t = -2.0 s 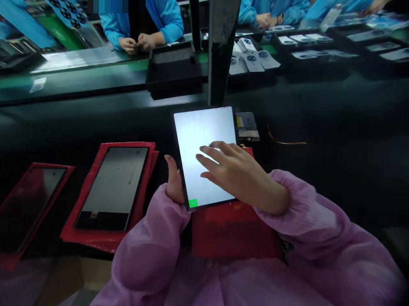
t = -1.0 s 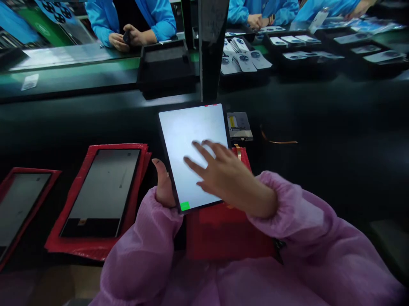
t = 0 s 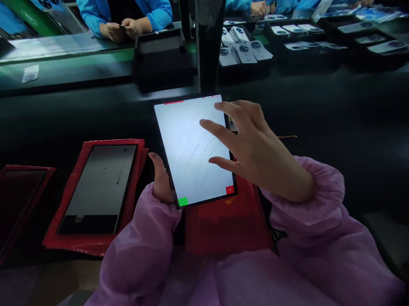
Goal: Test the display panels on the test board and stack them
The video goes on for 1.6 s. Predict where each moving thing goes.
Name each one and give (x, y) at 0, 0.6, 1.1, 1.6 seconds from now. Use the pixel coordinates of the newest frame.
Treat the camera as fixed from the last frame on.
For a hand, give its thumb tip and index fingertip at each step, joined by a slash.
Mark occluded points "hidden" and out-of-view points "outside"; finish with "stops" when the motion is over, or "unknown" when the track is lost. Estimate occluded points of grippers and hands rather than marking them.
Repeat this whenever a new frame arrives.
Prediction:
display panel with silver back: (195, 150) (187, 150) (182, 146) (184, 147)
left hand: (151, 151)/(192, 146) (153, 149)/(171, 139) (154, 149)/(166, 138) (156, 151)/(173, 140)
right hand: (215, 153)/(199, 123) (254, 107)/(239, 101) (230, 120)/(220, 118) (228, 123)/(219, 123)

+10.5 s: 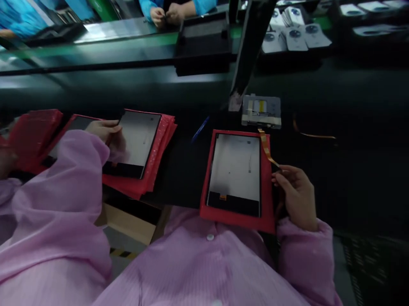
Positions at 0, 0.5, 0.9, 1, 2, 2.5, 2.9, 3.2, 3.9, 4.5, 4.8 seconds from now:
blue marker pen: (200, 129) (200, 129) (200, 129) (200, 129) (247, 176) (243, 193) (241, 207) (267, 206) (257, 203) (268, 206) (253, 208)
long gold flex cable: (268, 154) (267, 152) (262, 151) (261, 151) (262, 164) stops
left hand: (123, 124)/(120, 122) (119, 159)/(107, 153) (119, 196)/(116, 188) (154, 193)/(159, 184) (228, 184)/(233, 177) (241, 223)/(242, 218) (227, 225)/(226, 203) (202, 184)/(212, 182) (202, 181)/(212, 179) (216, 197)/(221, 191) (218, 204)/(225, 198)

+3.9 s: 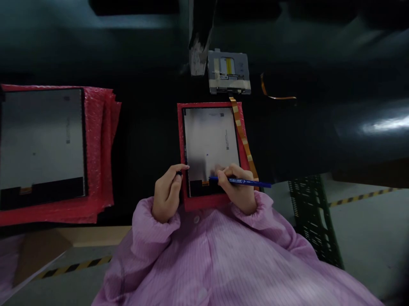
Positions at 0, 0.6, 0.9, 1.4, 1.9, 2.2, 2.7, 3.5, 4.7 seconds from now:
blue marker pen: (240, 181) (254, 184) (241, 191) (215, 191) (233, 190) (142, 139) (152, 139) stops
long gold flex cable: (243, 139) (243, 139) (243, 139) (243, 139) (243, 139) (243, 139) (246, 143) (224, 124) (228, 128)
left hand: (177, 175)/(188, 168) (198, 189)/(202, 181) (202, 198)/(208, 189) (217, 203)/(218, 179) (216, 216)/(218, 182) (143, 152)/(139, 142) (174, 170)/(174, 161) (192, 180)/(196, 171) (205, 190)/(205, 177)
right hand: (218, 171)/(226, 184) (232, 178)/(238, 186) (219, 186)/(225, 193) unknown

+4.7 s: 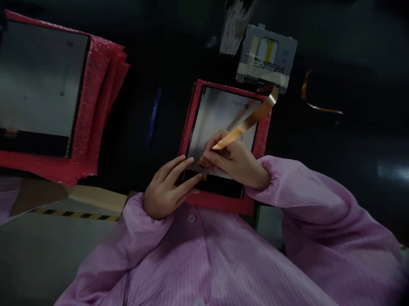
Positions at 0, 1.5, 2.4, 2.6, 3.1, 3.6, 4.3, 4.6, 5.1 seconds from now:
long gold flex cable: (244, 126) (234, 137) (233, 139) (234, 139) (233, 139) (231, 138) stops
right hand: (204, 153)/(209, 150) (202, 173)/(197, 175) (202, 175)/(196, 178) (202, 175)/(195, 177) (201, 174)/(195, 175) stops

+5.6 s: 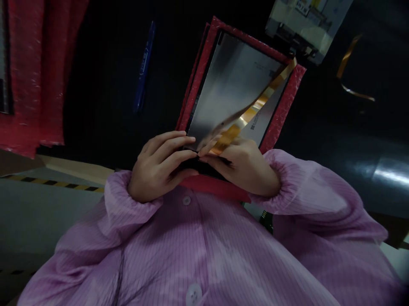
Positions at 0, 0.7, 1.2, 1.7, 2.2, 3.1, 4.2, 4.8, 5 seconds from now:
left hand: (196, 170)/(198, 155) (196, 170)/(196, 157) (192, 168)/(204, 166) (193, 170)/(204, 162) (196, 168)/(196, 151) (197, 174)/(199, 154) (191, 169)/(196, 167) (191, 169)/(198, 161) (194, 171)/(202, 159)
right hand: (203, 156)/(196, 159) (206, 157)/(197, 161) (206, 156)/(200, 161) (205, 156)/(202, 162) (239, 170)/(233, 155) (208, 177)/(205, 158) (248, 162)/(242, 157) (248, 164)/(245, 159) (227, 165)/(230, 154)

